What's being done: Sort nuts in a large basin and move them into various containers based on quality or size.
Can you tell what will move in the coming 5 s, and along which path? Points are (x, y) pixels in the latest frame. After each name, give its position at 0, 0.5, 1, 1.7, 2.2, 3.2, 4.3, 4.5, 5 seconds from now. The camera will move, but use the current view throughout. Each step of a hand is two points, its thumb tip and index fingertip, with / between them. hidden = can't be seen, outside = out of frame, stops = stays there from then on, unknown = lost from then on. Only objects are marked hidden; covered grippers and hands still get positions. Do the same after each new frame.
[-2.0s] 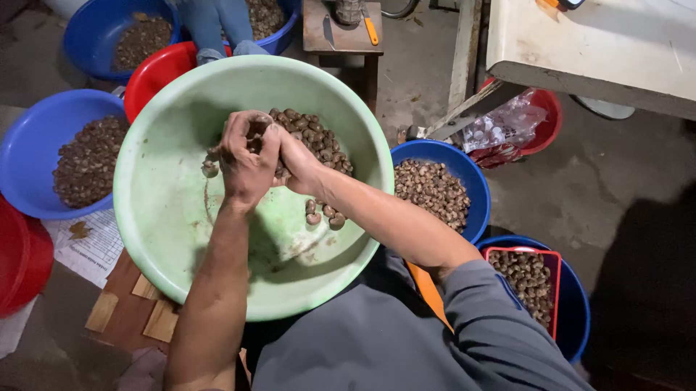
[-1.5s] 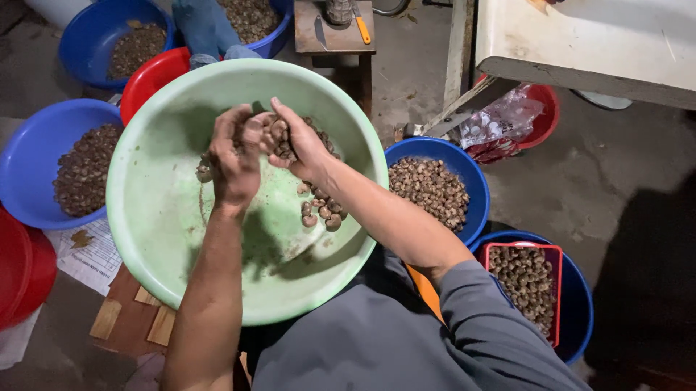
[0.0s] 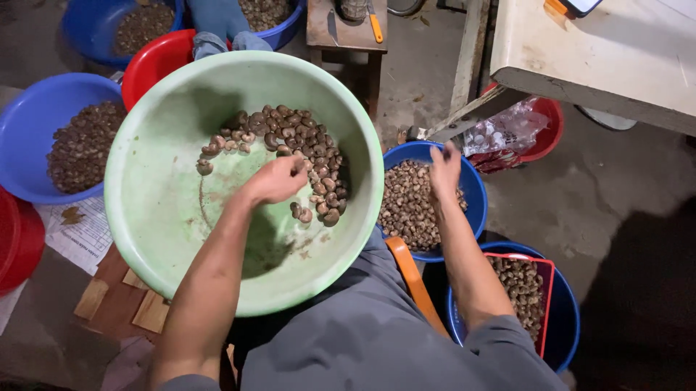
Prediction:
left hand: (302, 174)/(300, 180) (278, 152)/(287, 157) (258, 153)/(269, 159) (285, 193)/(287, 196) (319, 220)/(307, 210) (273, 162)/(279, 178) (326, 187)/(310, 182) (319, 190)/(307, 166) (303, 184)/(293, 177)
right hand: (434, 149)/(443, 146) (292, 222)/(288, 209) (291, 203)/(293, 201) (302, 168)/(303, 148) (307, 162)/(303, 152) (317, 201)/(319, 194) (318, 148)/(322, 140) (326, 150)/(328, 147) (324, 155)/(325, 154)

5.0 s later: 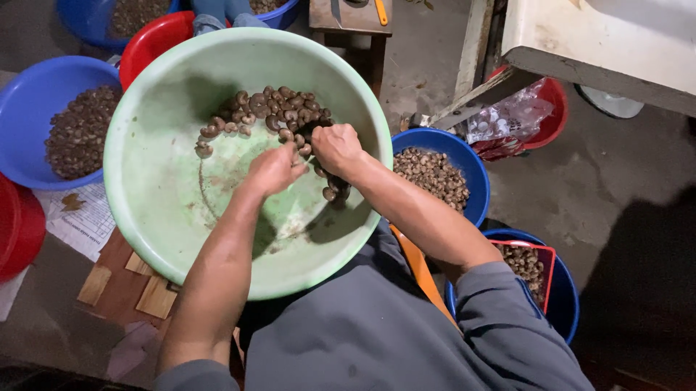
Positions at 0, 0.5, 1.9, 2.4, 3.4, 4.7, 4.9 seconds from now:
handful of brown cashew nuts: hidden (315, 116) hidden (282, 142) (363, 89) hidden hidden
left hand: (303, 171)/(292, 165) (255, 117)/(266, 127) (274, 118)/(271, 121) (245, 88)/(251, 91) (297, 123)/(302, 121) (286, 136)/(288, 131) (261, 117)/(268, 109)
right hand: (324, 142)/(325, 141) (311, 84)/(290, 99) (313, 143)/(317, 144) (273, 108)/(272, 135) (374, 44)/(352, 62) (362, 82)/(360, 59) (270, 98)/(274, 84)

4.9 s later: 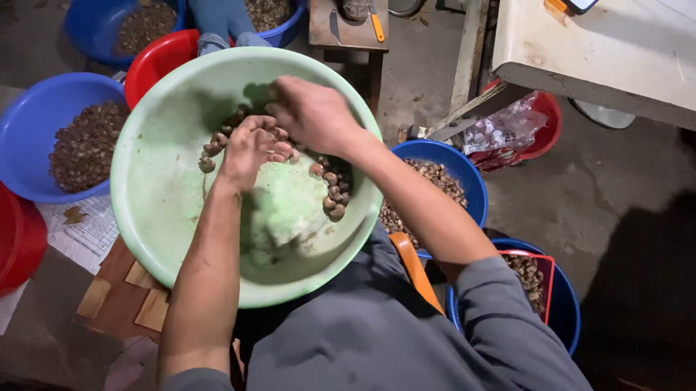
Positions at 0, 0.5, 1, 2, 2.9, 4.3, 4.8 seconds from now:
left hand: (265, 128)/(272, 121) (239, 146)/(239, 138) (265, 154)/(271, 153) (290, 166)/(278, 156) (284, 167)/(271, 169) (227, 148)/(215, 151) (207, 132)/(216, 137)
right hand: (274, 111)/(279, 97) (296, 136)/(296, 128) (296, 140)/(295, 136) (291, 129)/(298, 135) (297, 154)/(301, 149) (293, 153)/(298, 145) (295, 146)/(302, 152)

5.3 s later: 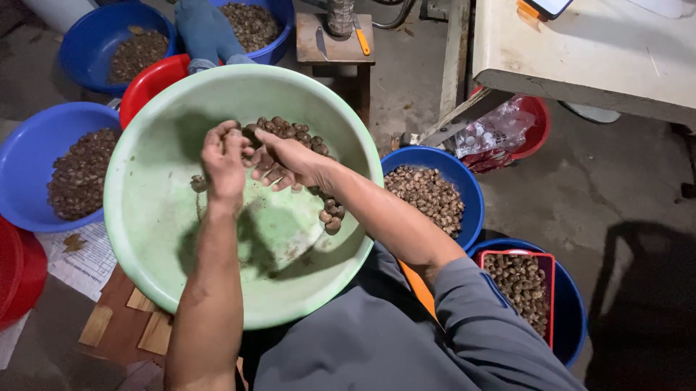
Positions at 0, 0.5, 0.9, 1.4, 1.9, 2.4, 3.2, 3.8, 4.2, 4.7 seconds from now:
handful of brown cashew nuts: (259, 154) (276, 146) (279, 132) (416, 148) hidden hidden hidden hidden hidden hidden
left hand: (232, 131)/(232, 124) (258, 128)/(255, 116) (287, 173)/(275, 151) (277, 176)/(272, 169) (262, 163)/(267, 160) (248, 150)/(250, 148) (227, 159)/(219, 152) (248, 160)/(238, 154) (223, 148)/(232, 143) (197, 163)/(196, 165)
right hand: (257, 131)/(256, 165) (269, 112)/(266, 137) (270, 99)/(274, 111) (419, 117)/(410, 131) (420, 182)/(434, 187) (369, 96)/(367, 73) (281, 153)/(274, 144) (268, 128)/(271, 125) (271, 171)/(259, 150) (261, 120)/(251, 124)

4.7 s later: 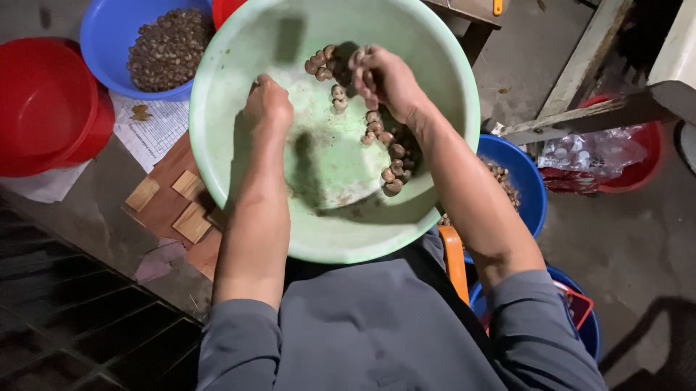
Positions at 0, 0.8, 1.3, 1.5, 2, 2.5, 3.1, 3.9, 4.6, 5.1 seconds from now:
large light green plastic basin: (334, 119) (334, 119) (334, 119) (334, 119) (334, 119) (334, 119) (334, 119) (334, 119) (361, 110) (332, 118)
handful of brown cashew nuts: (305, 99) (301, 95) (323, 92) (333, 90) (357, 86) (361, 98) (432, 90) hidden hidden hidden
left hand: (271, 89)/(268, 90) (299, 65)/(304, 79) (335, 103)/(331, 92) (323, 108)/(309, 92) (334, 54)/(327, 62) (382, 69)/(374, 68) (372, 78)/(372, 60) (166, 162)/(156, 151) (232, 170)/(222, 142) (281, 114)/(284, 109)
right hand: (366, 62)/(354, 63) (345, 120)/(352, 103) (354, 110)/(356, 99) (335, 95)/(344, 98) (361, 49)/(350, 70) (370, 38)/(339, 71) (454, 58)/(429, 67) (506, 151)/(488, 149) (473, 57)/(471, 35) (424, 51)/(425, 1)

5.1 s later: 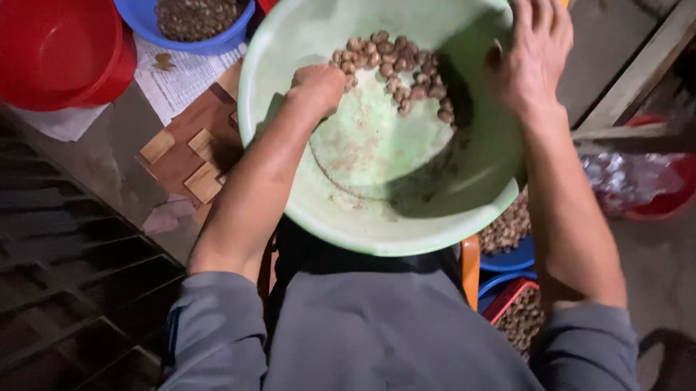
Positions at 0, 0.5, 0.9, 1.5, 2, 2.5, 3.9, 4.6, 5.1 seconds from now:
handful of brown cashew nuts: hidden hidden hidden (312, 51) (316, 50) (322, 48) (332, 57) (451, 78) (501, 125)
left hand: (322, 95)/(327, 89) (324, 42)/(329, 51) (347, 73)/(336, 64) (311, 14)/(320, 18) (333, 88)/(323, 82) (330, 18)/(334, 21) (342, 25)/(339, 34) (481, 74)/(484, 64) (516, 151)/(531, 101)
right hand: (495, 50)/outside (408, 76)/(413, 70) (395, 77)/(406, 44) (380, 92)/(392, 70) (414, 25)/(411, 49) (395, 81)/(397, 70) (346, 107)/(359, 85) (472, 31)/(439, 55) (536, 80)/(485, 79)

